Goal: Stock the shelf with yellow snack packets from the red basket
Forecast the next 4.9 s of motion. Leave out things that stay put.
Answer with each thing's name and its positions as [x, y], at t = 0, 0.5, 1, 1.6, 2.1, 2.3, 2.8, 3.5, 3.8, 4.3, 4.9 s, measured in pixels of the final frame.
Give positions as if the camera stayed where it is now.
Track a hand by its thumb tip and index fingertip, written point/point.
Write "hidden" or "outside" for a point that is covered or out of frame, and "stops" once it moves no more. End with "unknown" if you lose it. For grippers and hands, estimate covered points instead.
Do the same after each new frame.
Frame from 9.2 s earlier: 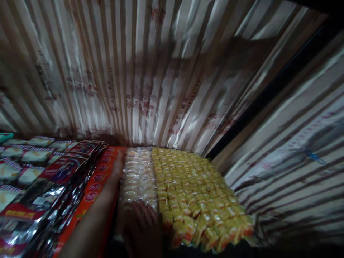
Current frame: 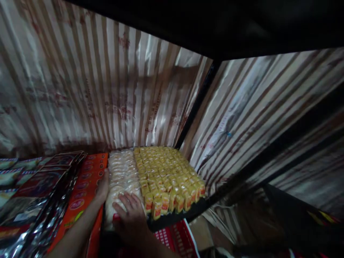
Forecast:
right hand: [114, 222]/[113, 205] [118, 222]/[115, 204] [157, 228]/[149, 216] [167, 229]/[163, 209] [169, 229]/[163, 209] [169, 225]/[164, 206] [167, 222]/[161, 204] [167, 227]/[164, 207] [172, 228]/[170, 207] [170, 221]/[169, 201] [184, 230]/[180, 207]

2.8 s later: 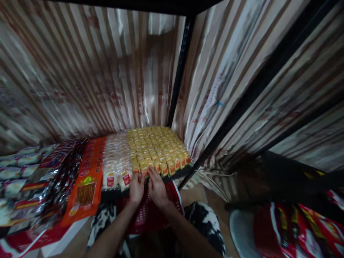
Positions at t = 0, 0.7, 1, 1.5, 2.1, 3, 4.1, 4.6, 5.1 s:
left hand: [142, 175]/[142, 180] [144, 175]/[143, 180] [144, 175]/[143, 180] [145, 175]/[143, 180] [145, 177]/[142, 181] [162, 177]/[161, 171] [165, 175]/[166, 172] stops
right hand: [151, 182]/[146, 170] [151, 185]/[149, 172] [154, 185]/[153, 171] [154, 181]/[153, 168] [165, 187]/[162, 171] [166, 184]/[164, 171] [173, 183]/[170, 168] stops

